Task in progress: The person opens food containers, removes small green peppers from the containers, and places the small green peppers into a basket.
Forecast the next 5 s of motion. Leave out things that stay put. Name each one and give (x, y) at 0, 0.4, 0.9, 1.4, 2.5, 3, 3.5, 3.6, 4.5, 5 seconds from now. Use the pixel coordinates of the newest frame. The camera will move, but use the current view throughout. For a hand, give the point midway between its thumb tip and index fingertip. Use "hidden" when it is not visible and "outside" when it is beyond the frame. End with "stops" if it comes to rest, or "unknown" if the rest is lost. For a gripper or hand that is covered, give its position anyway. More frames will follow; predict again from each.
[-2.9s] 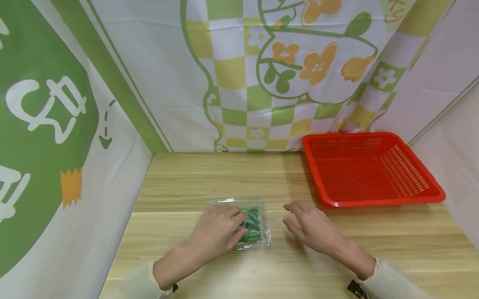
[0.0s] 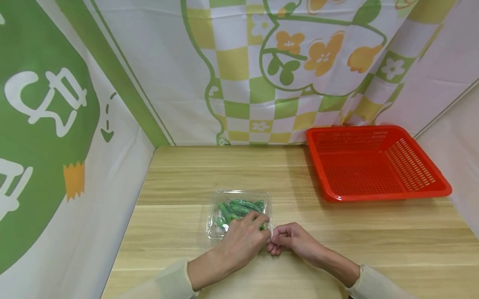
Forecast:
left hand: (260, 234) (258, 234) (261, 235) (261, 233) (257, 233) (250, 234) (230, 221) (223, 215) (192, 219) (197, 234)
right hand: (262, 240) (263, 241) (262, 240) (263, 240) (263, 240) (261, 238) (270, 234) (271, 229) (240, 216) (224, 223)

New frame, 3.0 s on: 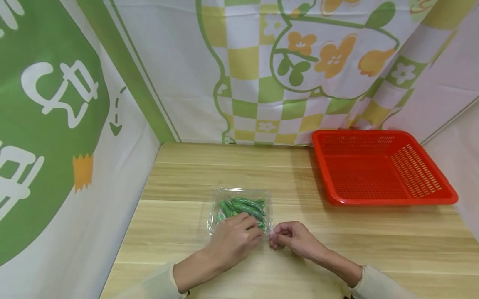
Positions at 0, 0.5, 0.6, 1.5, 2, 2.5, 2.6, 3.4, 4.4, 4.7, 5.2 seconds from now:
left hand: (254, 233) (234, 219) (227, 213) (196, 215) (200, 231) (204, 234) stops
right hand: (264, 237) (273, 234) (275, 229) (245, 215) (228, 221) (214, 226) (213, 226) (212, 228) stops

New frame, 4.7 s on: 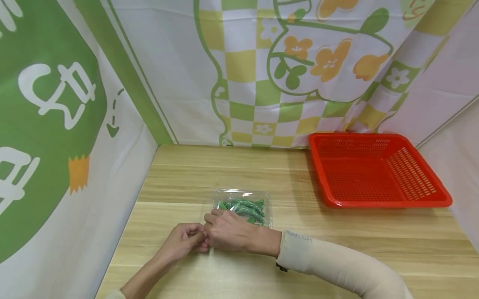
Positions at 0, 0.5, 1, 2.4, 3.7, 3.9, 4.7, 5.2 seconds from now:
clear plastic clamshell container: (240, 214) (241, 214) (240, 213) (241, 216) (245, 222) (245, 222) stops
right hand: (207, 232) (206, 230) (209, 225) (220, 189) (250, 150) (250, 152) (246, 156) (245, 159)

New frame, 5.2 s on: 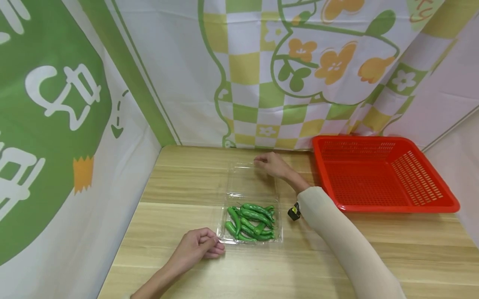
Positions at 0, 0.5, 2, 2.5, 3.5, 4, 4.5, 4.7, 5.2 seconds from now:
small green pepper: (260, 228) (260, 228) (260, 228) (260, 228) (260, 228) (260, 228) (256, 227) (255, 227) (250, 225)
left hand: (213, 239) (210, 229) (220, 200) stops
right hand: (248, 161) (249, 163) (243, 169) (238, 179) (248, 210) (252, 226) (252, 225) (251, 226) (243, 224)

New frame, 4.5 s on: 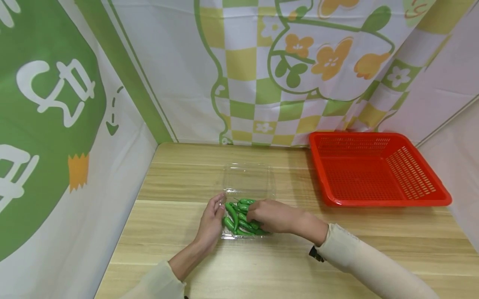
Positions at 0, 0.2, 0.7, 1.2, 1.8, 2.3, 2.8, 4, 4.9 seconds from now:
small green pepper: (254, 223) (253, 223) (248, 222) (243, 213) (246, 203) (253, 193) (275, 176) (329, 136) (338, 147)
right hand: (250, 222) (248, 222) (240, 221) (233, 213) (234, 208) (242, 193) (261, 170) (317, 127) (325, 142)

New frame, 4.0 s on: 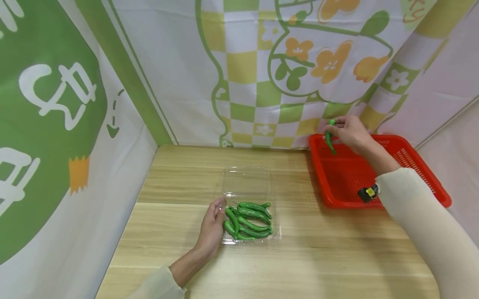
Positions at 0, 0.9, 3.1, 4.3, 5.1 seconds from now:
small green pepper: (329, 138) (338, 149) (326, 167) stops
right hand: (317, 129) (325, 144) (316, 164) (321, 153) (315, 147)

